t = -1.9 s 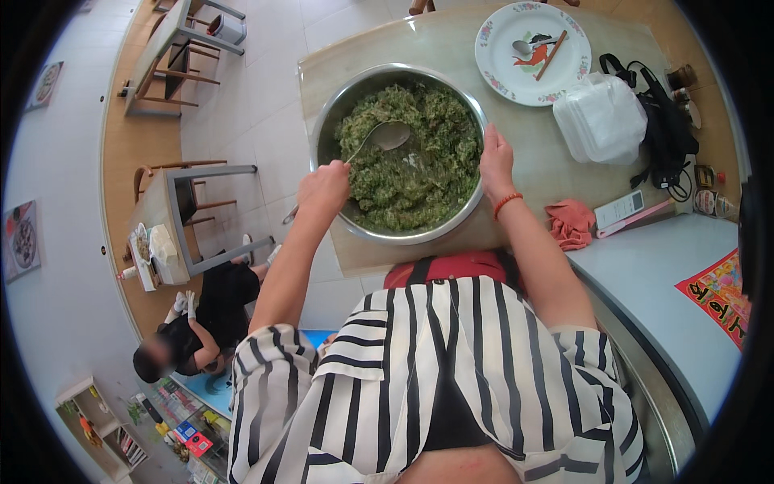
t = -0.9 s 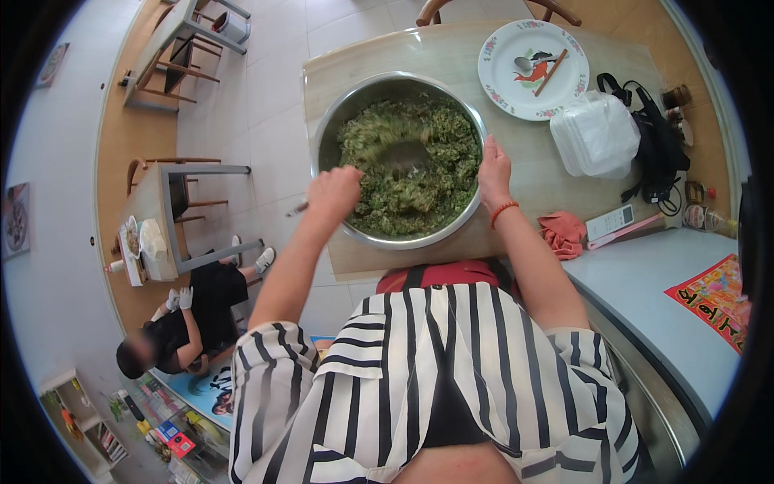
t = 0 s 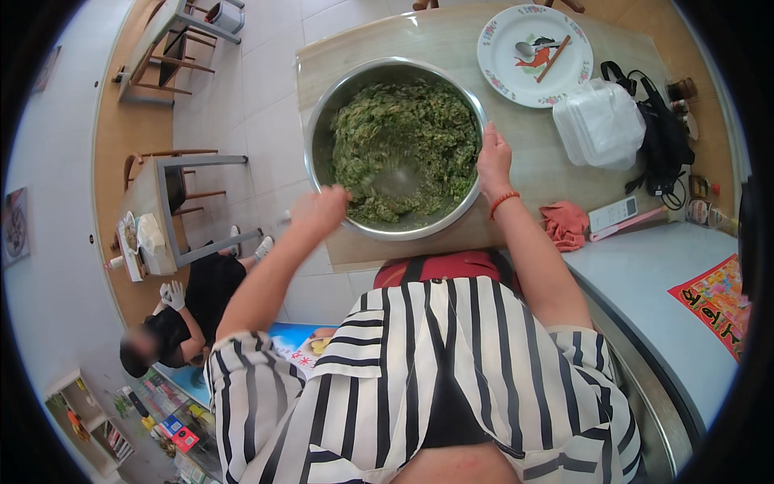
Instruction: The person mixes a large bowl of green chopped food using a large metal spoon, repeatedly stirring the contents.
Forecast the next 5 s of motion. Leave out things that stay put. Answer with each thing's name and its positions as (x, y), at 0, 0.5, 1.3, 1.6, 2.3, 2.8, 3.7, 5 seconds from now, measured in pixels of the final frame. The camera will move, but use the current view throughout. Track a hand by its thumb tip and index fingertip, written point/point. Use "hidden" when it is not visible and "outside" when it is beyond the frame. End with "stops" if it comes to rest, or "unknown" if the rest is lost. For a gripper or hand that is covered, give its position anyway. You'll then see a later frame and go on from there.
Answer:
large metal spoon: (358, 185) (351, 79) (385, 115) (378, 131) (409, 137) (414, 154) (405, 198) (386, 197)
left hand: (345, 197)/(336, 201) (342, 86)/(334, 93) (374, 129)/(368, 140) (368, 148)/(357, 157) (402, 158)/(393, 166) (404, 173)/(396, 177) (395, 213)/(390, 209) (375, 213)/(368, 209)
right hand: (489, 124)/(478, 131) (492, 123)/(480, 130) (493, 124)/(481, 127) (495, 126)/(478, 129) (506, 126)/(485, 133) (507, 127)/(489, 141) (509, 128)/(485, 138) (502, 127)/(485, 138)

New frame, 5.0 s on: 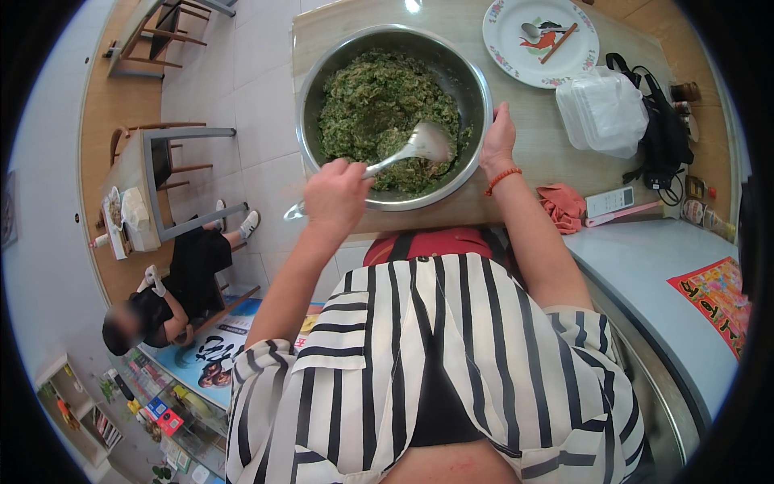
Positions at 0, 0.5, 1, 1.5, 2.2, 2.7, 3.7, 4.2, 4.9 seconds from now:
large metal spoon: (380, 166) (346, 175) (339, 181) (335, 175) (379, 158) (321, 70) (378, 174) (358, 178) (394, 95)
left hand: (368, 182)/(361, 178) (331, 189)/(322, 182) (319, 195)/(315, 186) (314, 200)/(306, 193) (358, 167)/(355, 169) (307, 95)/(305, 98) (355, 176)/(348, 181) (338, 180)/(333, 184) (373, 107)/(369, 109)

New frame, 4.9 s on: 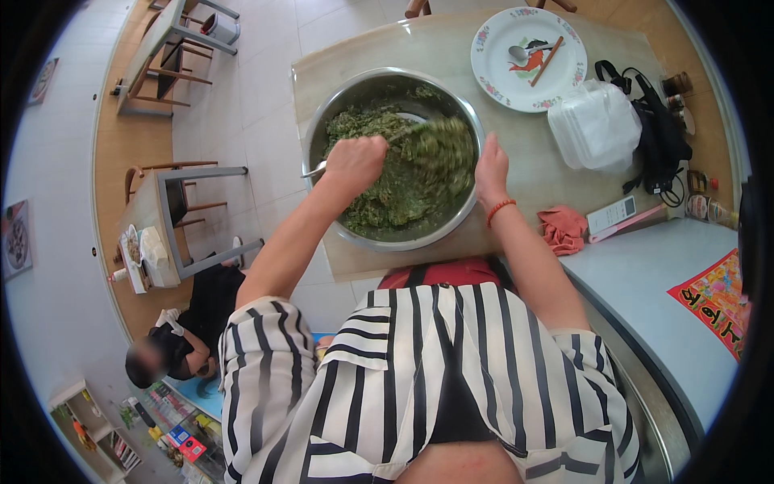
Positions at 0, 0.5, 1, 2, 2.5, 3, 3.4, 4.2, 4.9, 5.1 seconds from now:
large metal spoon: (392, 138) (383, 199) (398, 174) (401, 147) (359, 136) (357, 127) (369, 142) (397, 188) (410, 148) (353, 183)
left hand: (374, 151)/(370, 154) (366, 207)/(359, 213) (380, 185)/(374, 189) (393, 155)/(379, 159) (346, 145)/(341, 154) (344, 142)/(336, 150) (360, 152)/(352, 160) (375, 194)/(367, 199) (390, 153)/(386, 152) (341, 193)/(329, 191)

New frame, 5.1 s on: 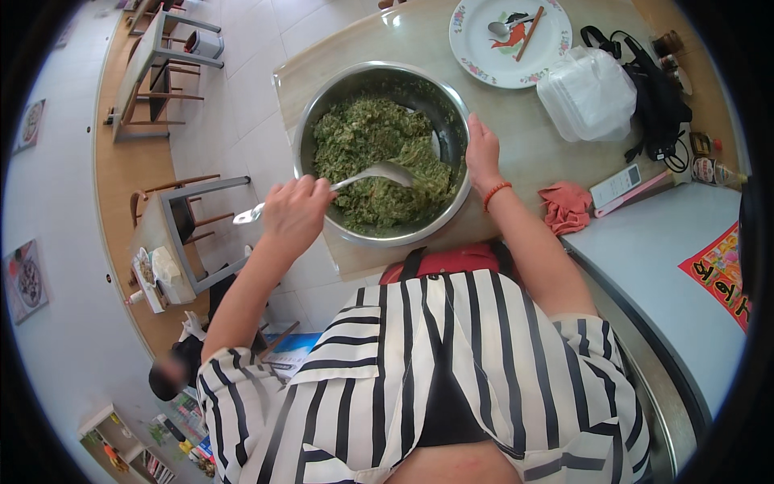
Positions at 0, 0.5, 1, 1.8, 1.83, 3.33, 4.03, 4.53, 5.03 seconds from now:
large metal spoon: (343, 183) (340, 153) (366, 190) (345, 153) (344, 150) (373, 183) (345, 139) (382, 118) (341, 190)
left hand: (332, 195)/(320, 194) (329, 171)/(324, 182) (352, 200)/(343, 211) (332, 161)/(321, 168) (330, 158)/(319, 166) (361, 194)/(353, 204) (333, 154)/(324, 167) (369, 126)/(357, 130) (332, 210)/(322, 219)

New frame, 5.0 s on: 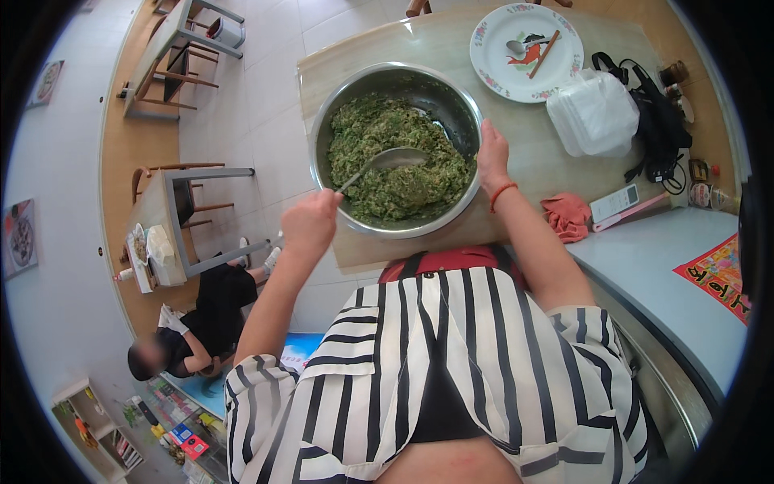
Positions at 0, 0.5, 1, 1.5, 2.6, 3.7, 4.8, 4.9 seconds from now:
large metal spoon: (352, 180) (353, 153) (369, 186) (329, 155) (376, 207) (341, 176) (340, 150) (333, 127)
left hand: (341, 199)/(330, 207) (339, 171)/(335, 174) (362, 200)/(353, 209) (322, 174)/(318, 176) (370, 237)/(366, 236) (333, 196)/(329, 205) (329, 163)/(322, 170) (320, 144)/(316, 151)

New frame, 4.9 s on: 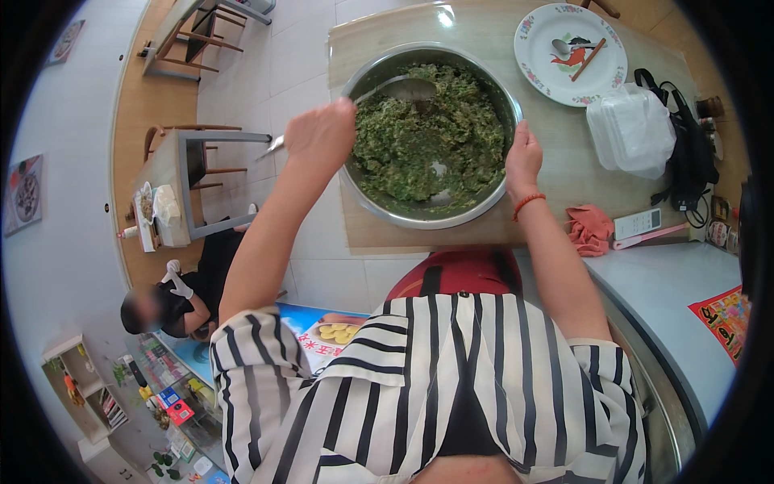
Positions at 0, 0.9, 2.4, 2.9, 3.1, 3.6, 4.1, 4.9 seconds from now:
large metal spoon: (362, 98) (405, 179) (359, 129) (387, 150) (399, 210) (400, 199) (401, 209) (371, 161)
left hand: (345, 115)/(340, 121) (404, 190)/(401, 208) (353, 145)/(348, 154) (376, 162)/(366, 172) (383, 216)/(374, 225) (387, 204)/(374, 217) (387, 221)/(374, 235) (367, 188)/(363, 194)

